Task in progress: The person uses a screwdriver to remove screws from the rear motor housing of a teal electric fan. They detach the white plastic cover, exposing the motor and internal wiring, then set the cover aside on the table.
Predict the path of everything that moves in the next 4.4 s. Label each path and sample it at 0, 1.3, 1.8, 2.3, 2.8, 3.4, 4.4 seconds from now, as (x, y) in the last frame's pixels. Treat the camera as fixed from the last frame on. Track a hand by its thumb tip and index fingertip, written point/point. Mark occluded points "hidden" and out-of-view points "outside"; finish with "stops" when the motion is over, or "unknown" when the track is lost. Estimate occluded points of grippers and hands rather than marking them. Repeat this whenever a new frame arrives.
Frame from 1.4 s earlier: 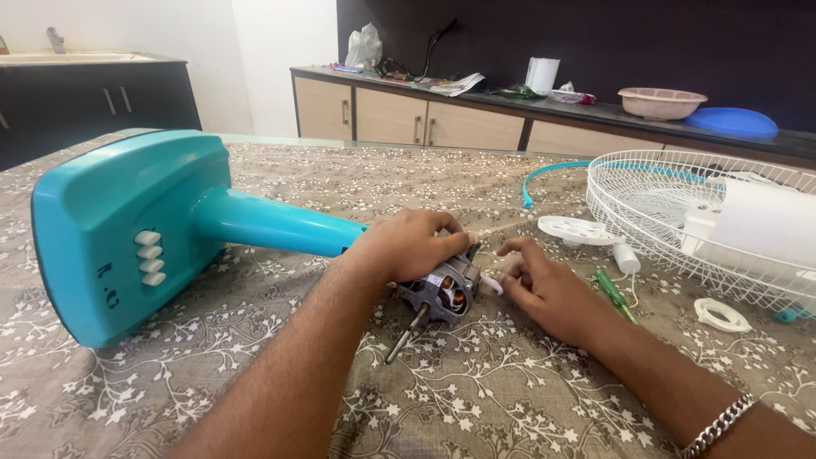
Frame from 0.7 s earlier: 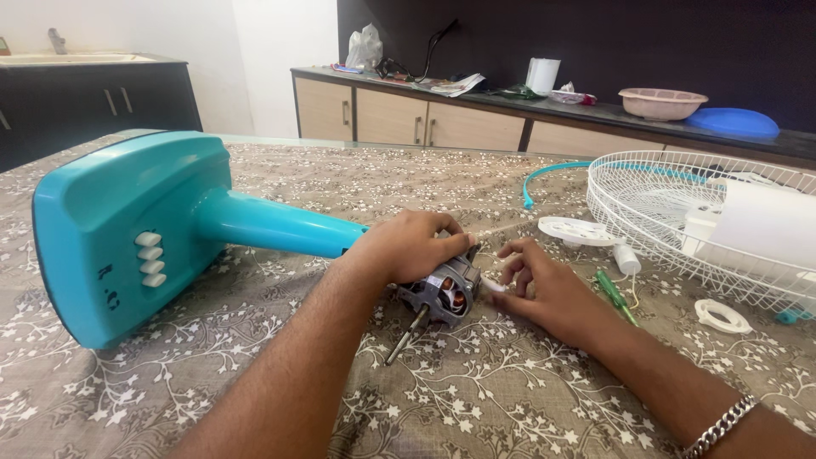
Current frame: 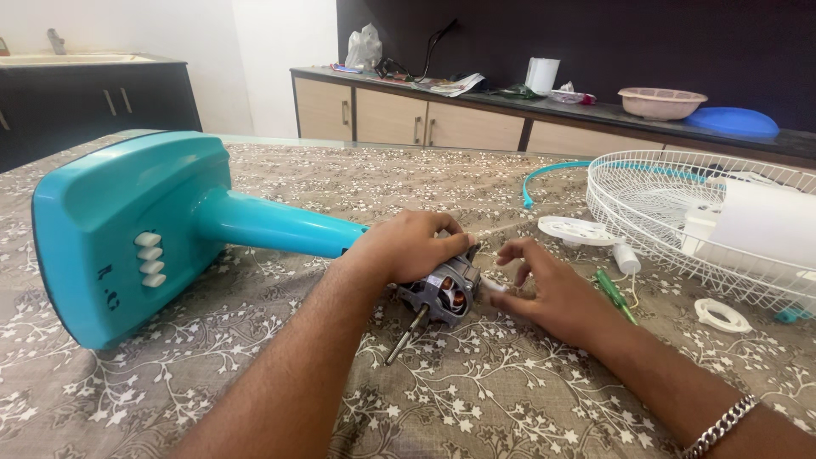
teal electric fan body with motor: (223, 223) (219, 222) (221, 222) (221, 222) (221, 222) (219, 219) (207, 200)
left hand: (469, 242)/(455, 238) (471, 242)/(456, 236) (470, 241)/(457, 235) (452, 213)/(448, 208) (296, 218)/(267, 246) (316, 201)/(310, 220) (308, 227)/(308, 228)
right hand: (490, 296)/(503, 254) (636, 263)/(631, 256) (647, 286)/(639, 275) (649, 302)/(651, 295) (543, 239)/(541, 252) (457, 236)/(459, 273) (468, 243)/(471, 257)

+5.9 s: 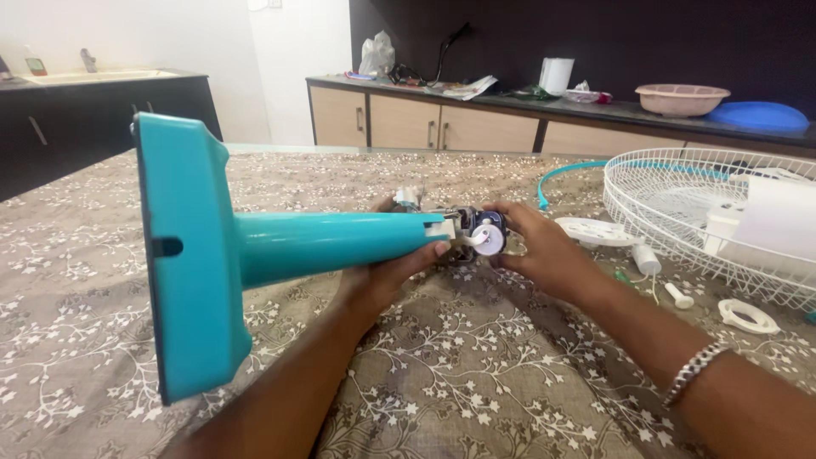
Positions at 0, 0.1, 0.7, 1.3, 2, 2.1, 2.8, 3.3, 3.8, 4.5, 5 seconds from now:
teal electric fan body with motor: (255, 250) (256, 244) (281, 218) (287, 251) (292, 257) (302, 258) (308, 257) (309, 258) (312, 259) (320, 264) (302, 264)
green-handled screwdriver: hidden hidden (640, 292) (549, 183) (518, 221) (516, 225) (502, 239) (504, 237) (503, 235) hidden hidden
left hand: (439, 251)/(420, 215) (439, 246)/(425, 211) (453, 232)/(434, 197) (460, 248)/(432, 188) (460, 247)/(431, 188) (464, 248)/(435, 188) stops
right hand: (487, 264)/(489, 209) (507, 245)/(519, 198) (614, 289)/(622, 274) (561, 181)/(564, 167) (515, 231)/(537, 213) (509, 235)/(532, 216) (508, 246)/(508, 228) (503, 245)/(509, 226) (498, 245)/(504, 223) (495, 244)/(483, 225) (496, 250)/(492, 232)

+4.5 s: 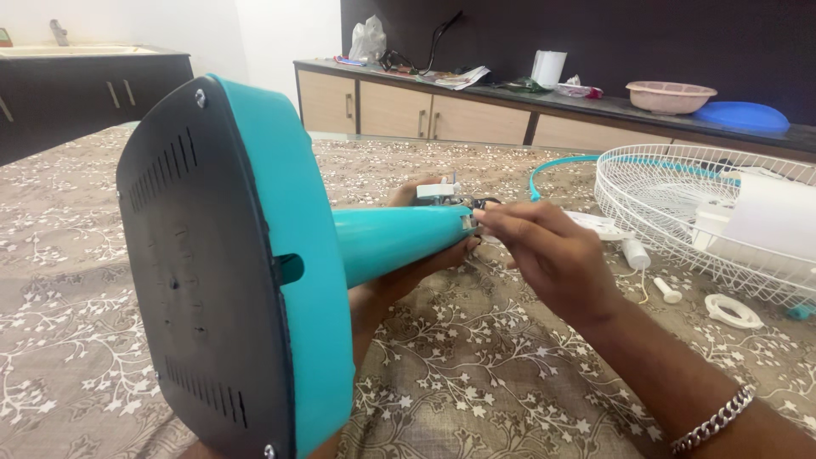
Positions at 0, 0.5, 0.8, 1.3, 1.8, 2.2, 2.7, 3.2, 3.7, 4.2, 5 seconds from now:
teal electric fan body with motor: (312, 252) (293, 252) (296, 254) (288, 256) (288, 255) (283, 254) (272, 255) (274, 256) (297, 261) (305, 262) (294, 259)
green-handled screwdriver: hidden hidden hidden hidden hidden hidden hidden (539, 219) (515, 244) (520, 235) (515, 240)
left hand: (471, 244)/(440, 181) (465, 242)/(435, 181) (469, 245)/(442, 205) (464, 246)/(429, 181) (465, 245)/(429, 180) (462, 244)/(430, 184) (460, 242)/(430, 182) (459, 242)/(430, 180) (476, 248)/(455, 210) (478, 248)/(456, 208) (473, 251)/(444, 199)
right hand: (493, 236)/(481, 216) (493, 243)/(490, 224) (488, 249)/(490, 233) (486, 255)/(484, 232) (487, 257)/(481, 240) (484, 253)/(481, 233) (483, 256)/(473, 237) (507, 228)/(519, 214) (500, 243)/(496, 231) (495, 241)/(507, 235) (499, 242)/(507, 229)

